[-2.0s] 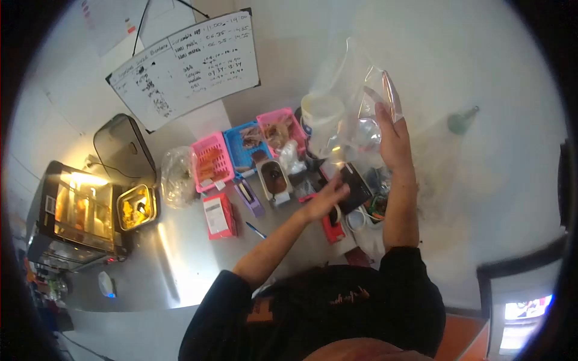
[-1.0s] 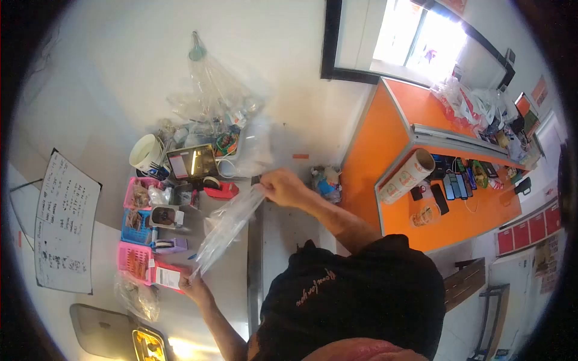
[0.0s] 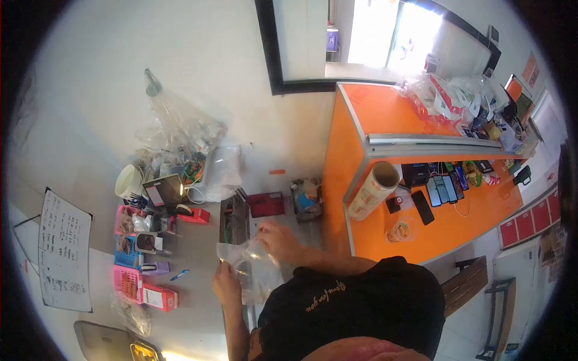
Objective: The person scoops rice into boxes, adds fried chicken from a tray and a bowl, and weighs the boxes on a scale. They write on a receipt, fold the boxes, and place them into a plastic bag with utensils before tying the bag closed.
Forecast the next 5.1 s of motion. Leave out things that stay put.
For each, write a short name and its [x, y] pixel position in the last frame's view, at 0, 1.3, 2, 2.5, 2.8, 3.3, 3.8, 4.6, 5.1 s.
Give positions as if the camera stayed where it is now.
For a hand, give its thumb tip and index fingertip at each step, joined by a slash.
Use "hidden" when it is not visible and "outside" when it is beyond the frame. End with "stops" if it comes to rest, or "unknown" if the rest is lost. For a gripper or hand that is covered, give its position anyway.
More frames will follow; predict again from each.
clear plastic bag: [250, 269] [240, 270] [236, 311] [165, 356] outside [199, 360] [193, 330] [175, 321] [175, 321]
left hand: [230, 270]/[228, 269] [208, 289]/[203, 285] [232, 307]/[219, 304] outside outside outside [180, 350]/[189, 346] [190, 352]/[196, 358] [191, 352]/[197, 357]
right hand: [261, 248]/[254, 236] [266, 241]/[259, 220] [238, 289]/[221, 285] [192, 332]/[181, 332] [223, 342]/[224, 345] [193, 337]/[194, 338] [201, 334]/[197, 334] [149, 129]/[150, 126] [175, 147]/[177, 139]

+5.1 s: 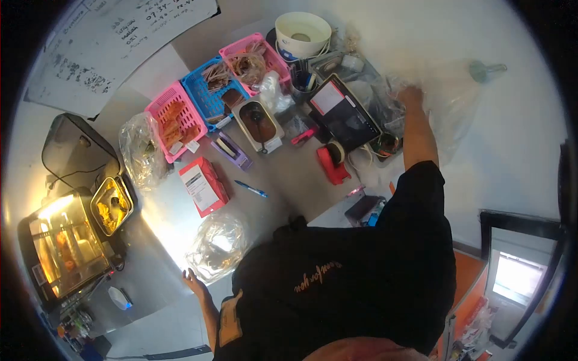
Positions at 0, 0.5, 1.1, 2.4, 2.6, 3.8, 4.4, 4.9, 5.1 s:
red food box with receipt: [203, 187] [203, 187] [203, 187] [203, 187] [203, 187] [203, 186] [213, 231] [211, 260] [203, 256]
wrapped black plastic cutlery: hidden [426, 79] [476, 103] [514, 187] [476, 146] [207, 259] [207, 259] hidden hidden
left hand: [188, 269]/[184, 270] [164, 273]/[157, 273] [503, 142]/[486, 95] [503, 80]/[500, 67] [488, 162]/[485, 138] [176, 212]/[171, 200] [193, 251]/[197, 246] [201, 281]/[205, 277] [198, 273]/[202, 270]
right hand: [397, 94]/[404, 90] [428, 78]/[429, 75] [478, 120]/[476, 111] [516, 177]/[516, 176] [478, 162]/[481, 152] [207, 160]/[208, 161] [181, 229]/[192, 227] [183, 267]/[195, 267] [179, 268]/[187, 264]

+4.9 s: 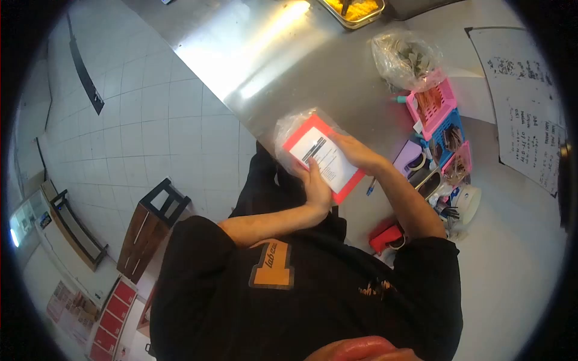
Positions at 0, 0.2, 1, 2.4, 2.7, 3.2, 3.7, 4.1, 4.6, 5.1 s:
clear plastic bag: [294, 135] [294, 135] [340, 116] [310, 91] [310, 91] [310, 91] [316, 108] [326, 99] [305, 111] [354, 130]
red food box with receipt: [323, 159] [312, 137] [305, 114] [308, 110] [308, 110] [308, 110] [308, 110] [308, 110] [314, 123] [344, 133]
wrapped black straw: hidden hidden hidden hidden [454, 213] [485, 239] [306, 128] hidden hidden hidden
left hand: [308, 158]/[298, 153] [304, 142]/[294, 138] [328, 136]/[342, 109] [372, 166]/[385, 125] [419, 209]/[433, 196] [389, 159]/[393, 145] [327, 111]/[321, 95] [309, 125]/[308, 116] [279, 120]/[279, 104] [402, 123]/[416, 109]
right hand: [330, 134]/[320, 142] [311, 116]/[306, 119] [369, 113]/[366, 115] [467, 219]/[468, 223] [456, 216]/[455, 216] [482, 256]/[485, 251] [335, 111]/[334, 108] [303, 135]/[302, 127] [362, 123]/[386, 109] [434, 176]/[429, 170]

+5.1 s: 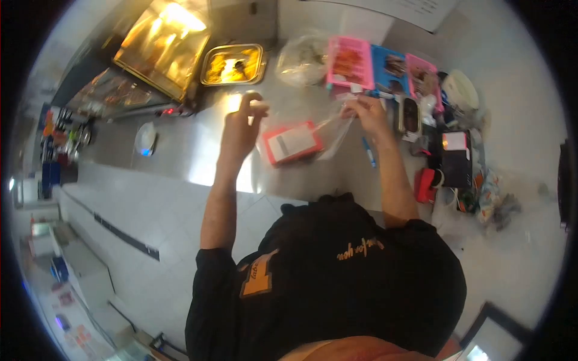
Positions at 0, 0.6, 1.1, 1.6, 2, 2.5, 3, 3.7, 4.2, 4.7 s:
clear plastic bag: [303, 135] [322, 114] [322, 114] [322, 114] hidden hidden hidden hidden hidden hidden
red food box with receipt: [293, 143] [324, 118] [324, 118] [324, 118] hidden hidden hidden hidden hidden hidden
left hand: [263, 110]/[260, 98] [283, 86]/[280, 75] [152, 214]/[150, 206] [125, 220]/[125, 220] [153, 263]/[155, 263] [104, 213]/[105, 212] [89, 204]/[90, 205] [64, 174]/[66, 176] [60, 176]/[61, 177] [50, 156]/[50, 154]
right hand: [347, 104]/[344, 105] [371, 106]/[385, 100] [202, 209]/[206, 193] [129, 191]/[132, 183] [82, 205]/[83, 203] [73, 183]/[74, 181] [58, 176]/[59, 175] [53, 160]/[54, 159] [51, 151]/[50, 148] [51, 146]/[52, 145]

